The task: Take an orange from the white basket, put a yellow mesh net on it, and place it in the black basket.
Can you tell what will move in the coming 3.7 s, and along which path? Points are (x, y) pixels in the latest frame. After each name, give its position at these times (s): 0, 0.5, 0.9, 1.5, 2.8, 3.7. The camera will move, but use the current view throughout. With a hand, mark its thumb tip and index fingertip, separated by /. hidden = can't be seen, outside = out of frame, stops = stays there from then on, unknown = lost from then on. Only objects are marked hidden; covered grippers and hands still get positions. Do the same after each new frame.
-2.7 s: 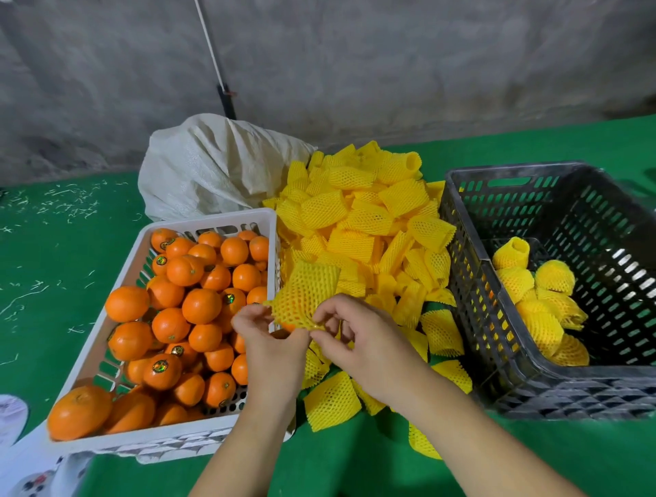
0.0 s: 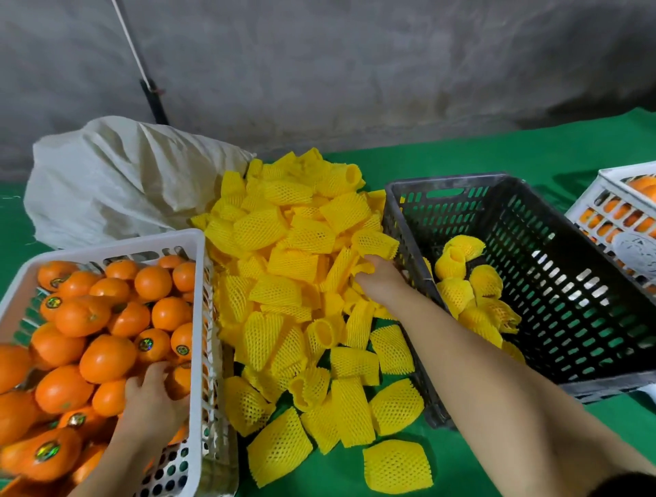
orange: (176, 382) (206, 332) (241, 350) (280, 410) (246, 369) (225, 356)
yellow mesh net: (375, 244) (299, 257) (278, 314) (280, 348) (250, 352) (206, 374)
left hand: (196, 388)/(173, 368) (219, 337)/(194, 308) (245, 357)/(241, 318) (285, 442)/(289, 360) (231, 361)/(257, 342) (223, 377)/(224, 334)
right hand: (357, 272)/(364, 253) (329, 262)/(312, 265) (298, 324)/(298, 284) (272, 335)/(308, 363) (259, 387)/(262, 345) (277, 385)/(285, 370)

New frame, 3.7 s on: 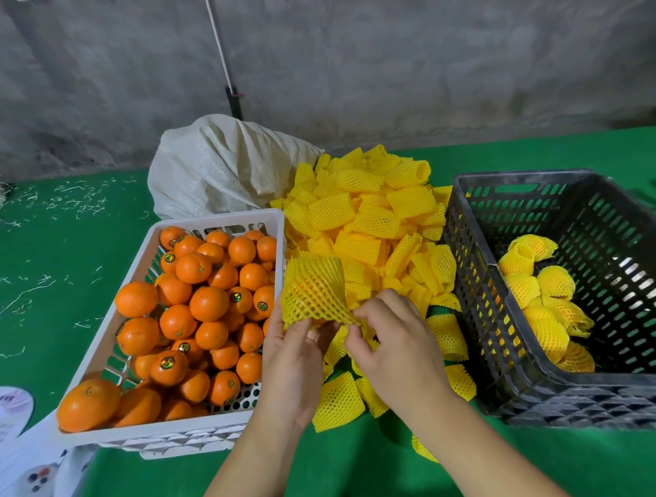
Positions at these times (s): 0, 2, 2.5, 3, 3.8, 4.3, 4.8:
yellow mesh net: (314, 290) (615, 301) (615, 361) stops
orange with sticker: hidden hidden hidden (249, 324) (333, 307) (354, 339) (366, 376)
yellow mesh net: (442, 264) (442, 264) (442, 264) (408, 250) (363, 291) (363, 283) (331, 301)
right hand: (353, 324)/(358, 317) (418, 272)/(427, 232) (424, 287)/(439, 288) (422, 259)/(413, 251) (358, 301)/(360, 300) (360, 290)/(373, 288) (346, 276)/(350, 279)

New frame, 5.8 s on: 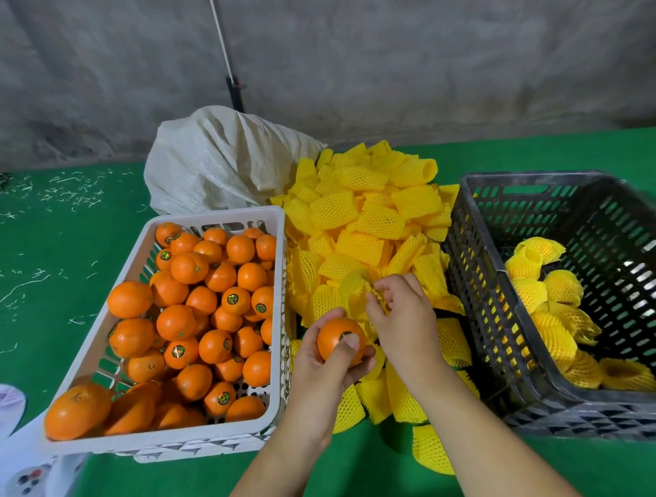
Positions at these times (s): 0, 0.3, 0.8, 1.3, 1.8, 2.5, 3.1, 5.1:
orange with sticker: (340, 341) (335, 337) (304, 325) (324, 311) (337, 312) (357, 317) (348, 340) hidden
yellow mesh net: (358, 292) (342, 289) (328, 295) (333, 299) (347, 291) (353, 306) (344, 331) (619, 348)
left hand: (361, 332)/(346, 311) (361, 339)/(334, 305) (318, 315)/(300, 295) (297, 292)/(330, 285) (309, 306)/(338, 291) (306, 313)/(317, 319) (323, 316)/(328, 301) (243, 321)/(236, 319)
right hand: (369, 295)/(374, 287) (353, 308)/(354, 304) (344, 340)/(341, 330) (340, 359)/(339, 347) (332, 338)/(353, 283) (362, 324)/(368, 290) (329, 346)/(325, 311) (417, 297)/(426, 288)

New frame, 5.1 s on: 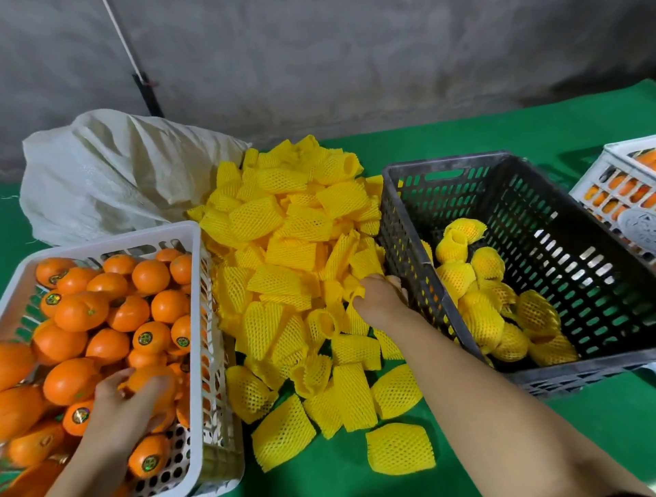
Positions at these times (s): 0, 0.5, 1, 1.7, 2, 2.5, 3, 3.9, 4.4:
orange: (150, 387) (218, 353) (237, 368) (225, 393) (256, 411) (204, 387) (189, 376) (278, 352) (264, 368)
yellow mesh net: (366, 265) (318, 289) (262, 338) (262, 345) (261, 325) (208, 344) (197, 354) (275, 330) (262, 347)
left hand: (159, 364)/(151, 361) (213, 352)/(211, 336) (225, 357)/(248, 332) (203, 389)/(247, 339) (264, 420)/(274, 351) (211, 373)/(209, 340) (224, 367)/(203, 337) (235, 363)/(242, 365) (217, 378)/(219, 385)
right hand: (355, 297)/(364, 286) (332, 289)/(335, 282) (275, 346)/(270, 334) (278, 347)/(278, 354) (285, 342)/(280, 324) (253, 383)/(249, 375) (227, 408)/(229, 391) (268, 368)/(296, 309) (247, 378)/(276, 308)

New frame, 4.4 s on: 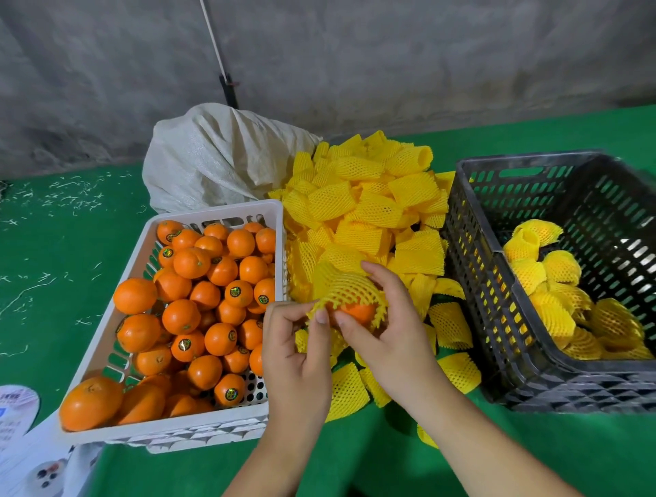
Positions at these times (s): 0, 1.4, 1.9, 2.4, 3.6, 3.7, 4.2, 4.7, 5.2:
yellow mesh net: (350, 294) (589, 261) (590, 277) stops
orange: hidden hidden hidden (237, 312) (242, 361) (242, 354) (223, 343) (241, 341) (259, 335)
yellow mesh net: (418, 296) (418, 296) (418, 296) (322, 277) (269, 320) (261, 318) (250, 320) (243, 314) (256, 325)
right hand: (338, 314)/(362, 265) (429, 256)/(436, 219) (420, 283)/(420, 277) (334, 272)/(339, 270) (269, 322)/(278, 326) (275, 321)/(275, 314) (241, 356)/(243, 344) (232, 371)/(226, 332) (240, 350)/(273, 306)

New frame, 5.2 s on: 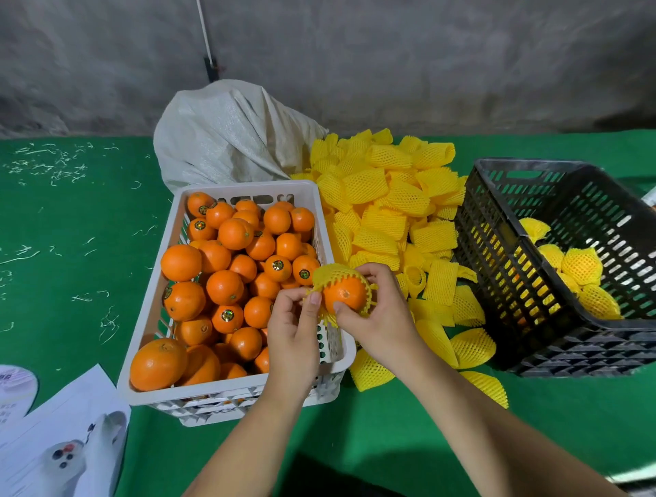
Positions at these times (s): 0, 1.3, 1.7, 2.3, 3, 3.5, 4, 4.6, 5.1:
orange: (344, 294) (428, 243) hidden hidden hidden hidden hidden hidden hidden
yellow mesh net: (340, 286) (423, 241) (548, 234) (591, 292) stops
orange: hidden hidden hidden (274, 322) (320, 292) (327, 316) (301, 297) (316, 292) (338, 288)
yellow mesh net: (442, 282) (442, 282) (442, 282) (442, 282) (357, 262) (336, 276) (317, 267) (320, 275) (336, 276)
right hand: (333, 306)/(355, 269) (432, 233)/(436, 211) (539, 250)/(559, 216) (422, 280)/(421, 260) (357, 279)/(374, 252) (338, 293)/(338, 288) (332, 292)/(331, 292) (308, 313)/(324, 265) (316, 299)/(352, 265)

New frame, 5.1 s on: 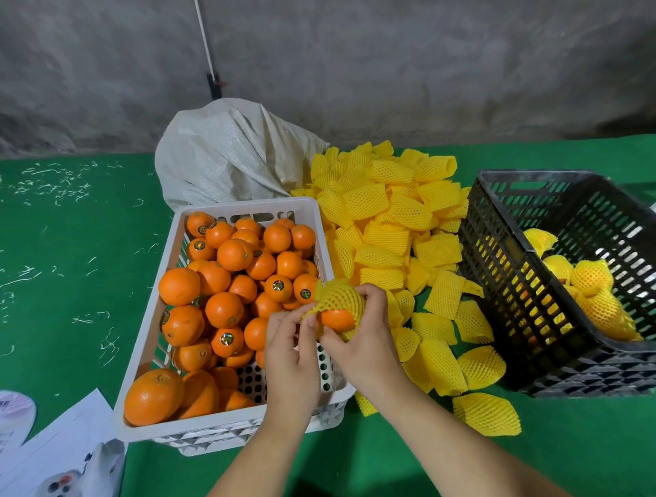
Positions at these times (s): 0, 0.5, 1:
left hand: (308, 318)/(316, 304) (312, 316)/(325, 306) (328, 314)/(329, 296)
right hand: (316, 325)/(352, 289) (321, 323)/(343, 286) (321, 305)/(356, 260)

